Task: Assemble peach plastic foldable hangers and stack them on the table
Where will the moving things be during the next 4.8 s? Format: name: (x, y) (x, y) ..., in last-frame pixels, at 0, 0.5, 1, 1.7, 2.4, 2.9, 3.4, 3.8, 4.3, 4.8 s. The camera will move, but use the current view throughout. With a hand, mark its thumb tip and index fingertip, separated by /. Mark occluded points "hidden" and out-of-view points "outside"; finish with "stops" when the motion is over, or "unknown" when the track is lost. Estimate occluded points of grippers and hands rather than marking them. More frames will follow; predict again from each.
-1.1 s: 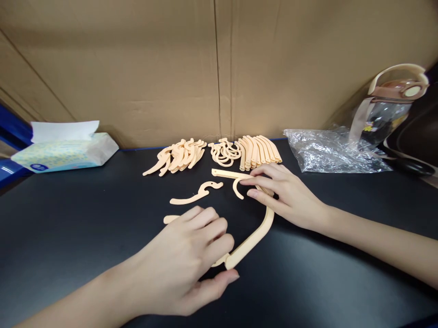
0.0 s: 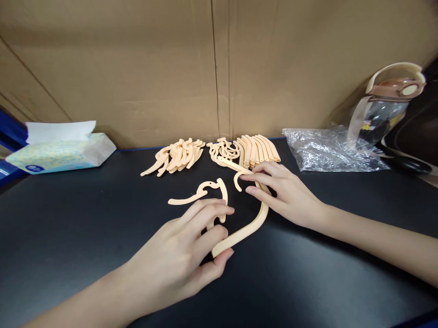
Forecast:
peach plastic foldable hanger: (246, 206) (245, 200) (237, 204) (237, 206) (222, 234) stops
peach wavy hanger extension piece: (196, 195) (196, 195) (196, 195) (196, 195) (196, 195) (200, 190) (200, 196) (202, 187) (245, 219) (257, 184)
left hand: (223, 242)/(221, 249) (214, 238)/(236, 239) (216, 217)/(222, 216) (215, 216)/(216, 212) (220, 220)/(222, 211) (192, 191)/(197, 189) (202, 197)/(194, 202) (204, 195)/(194, 209) (233, 254)/(232, 240) (216, 218)/(224, 221)
right hand: (248, 189)/(240, 180) (247, 191)/(238, 182) (245, 203)/(235, 198) (244, 214)/(231, 204) (248, 288)/(229, 242) (247, 237)/(238, 225) (247, 226)/(240, 223) (248, 223)/(232, 214) (251, 227)/(235, 205) (250, 198)/(242, 199)

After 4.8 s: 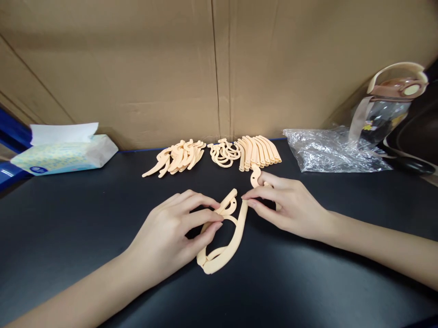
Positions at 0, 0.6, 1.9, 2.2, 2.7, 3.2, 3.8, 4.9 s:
peach plastic foldable hanger: (222, 234) (202, 218) (215, 213) (215, 210) (215, 207) (216, 210) (217, 211) (215, 217)
peach wavy hanger extension piece: (259, 185) (250, 215) (255, 198) (253, 201) (254, 208) (252, 214) (252, 216) (258, 234)
left hand: (217, 219)/(226, 222) (198, 197)/(206, 203) (222, 228)/(240, 215) (221, 227)/(223, 226) (219, 221)/(223, 224) (219, 226)/(222, 229) (221, 228)/(222, 232) (227, 238)/(213, 228)
right hand: (251, 199)/(243, 199) (248, 235)/(243, 239) (251, 201)/(245, 204) (250, 205)/(249, 212) (245, 212)/(247, 218) (244, 218)/(253, 221) (245, 222)/(254, 221) (247, 247)/(261, 230)

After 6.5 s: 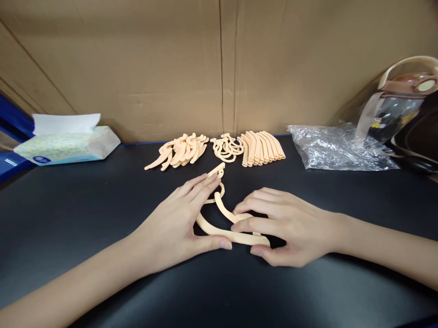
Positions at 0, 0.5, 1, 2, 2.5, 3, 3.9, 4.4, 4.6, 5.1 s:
peach plastic foldable hanger: (218, 215) (215, 211) (216, 210) (222, 206) (221, 204) (218, 202) (163, 194) (188, 219) (226, 243) (231, 233)
peach wavy hanger extension piece: (237, 218) (233, 226) (236, 220) (227, 213) (224, 212) (220, 209) (166, 200) (197, 215) (238, 230) (237, 213)
left hand: (229, 247)/(223, 181) (229, 242)/(222, 183) (228, 237)/(224, 184) (227, 228)/(226, 183) (221, 223)/(222, 185) (214, 218)/(219, 185) (155, 205)/(174, 180) (204, 217)/(197, 186) (208, 216)/(224, 195) (225, 256)/(239, 204)
right hand: (252, 246)/(237, 234) (256, 236)/(231, 234) (255, 230)/(233, 219) (251, 215)/(231, 205) (251, 204)/(240, 197) (249, 207)/(239, 201) (252, 211)/(242, 207) (249, 234)/(235, 229) (247, 228)/(238, 220) (247, 242)/(238, 221)

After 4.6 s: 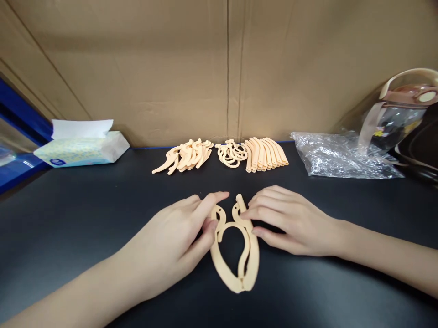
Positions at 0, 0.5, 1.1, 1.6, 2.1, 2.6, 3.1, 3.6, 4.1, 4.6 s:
peach plastic foldable hanger: (235, 244) (238, 237) (192, 206) (174, 191) stops
peach wavy hanger extension piece: (244, 233) (243, 218) (190, 196) (172, 183) stops
left hand: (216, 219)/(230, 199) (231, 258)/(246, 208) (195, 218)/(201, 195) (173, 195)/(184, 180) (172, 196)/(182, 179) (174, 182)/(179, 163) (166, 159)/(166, 156) (169, 159)/(169, 156) (220, 222)/(227, 201) (228, 250)/(243, 244)
right hand: (252, 232)/(243, 223) (253, 245)/(244, 224) (257, 214)/(253, 212) (257, 216)/(252, 215) (257, 216)/(251, 214) (257, 217)/(251, 215) (257, 217)/(251, 214) (255, 218)/(249, 215) (274, 166)/(271, 169) (285, 149)/(284, 149)

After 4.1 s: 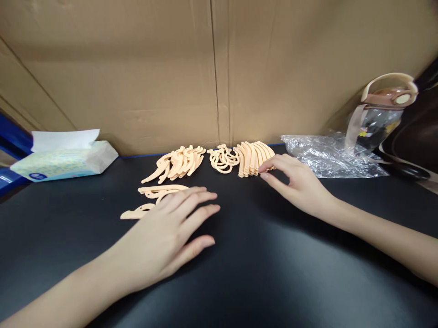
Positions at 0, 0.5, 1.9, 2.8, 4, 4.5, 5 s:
pair of peach curved hanger arms: hidden (241, 158) (240, 156) hidden (241, 199) (245, 197) (246, 197)
left hand: (210, 236)/(218, 212) (218, 266)/(235, 258) (213, 267)/(231, 260) (214, 265)/(232, 259) (213, 234)/(226, 212) (211, 230)/(227, 209) (210, 228)/(227, 209)
right hand: (264, 174)/(261, 177) (274, 155)/(273, 155) (245, 147)/(248, 136) unknown

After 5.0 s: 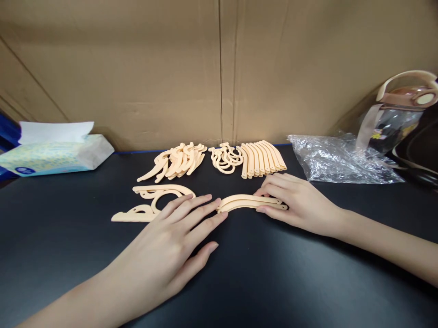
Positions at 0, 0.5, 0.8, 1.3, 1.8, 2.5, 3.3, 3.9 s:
pair of peach curved hanger arms: (251, 202) (252, 217) (251, 229) (253, 238) (257, 250) stops
peach plastic hanger hook: hidden hidden hidden hidden hidden (222, 155) (220, 214) (214, 219)
left hand: (210, 239)/(231, 216) (214, 246)/(231, 229) (214, 250)/(235, 242) (212, 262)/(237, 252) (214, 278)/(239, 265) (208, 292)/(233, 275) (210, 291)/(235, 274) (208, 294)/(230, 276)
right hand: (258, 206)/(256, 202) (260, 227)/(260, 217) (261, 242)/(266, 233) (263, 263)/(257, 231) (246, 168)/(248, 166) (229, 158)/(235, 164) (227, 225)/(233, 229) (219, 236)/(227, 234)

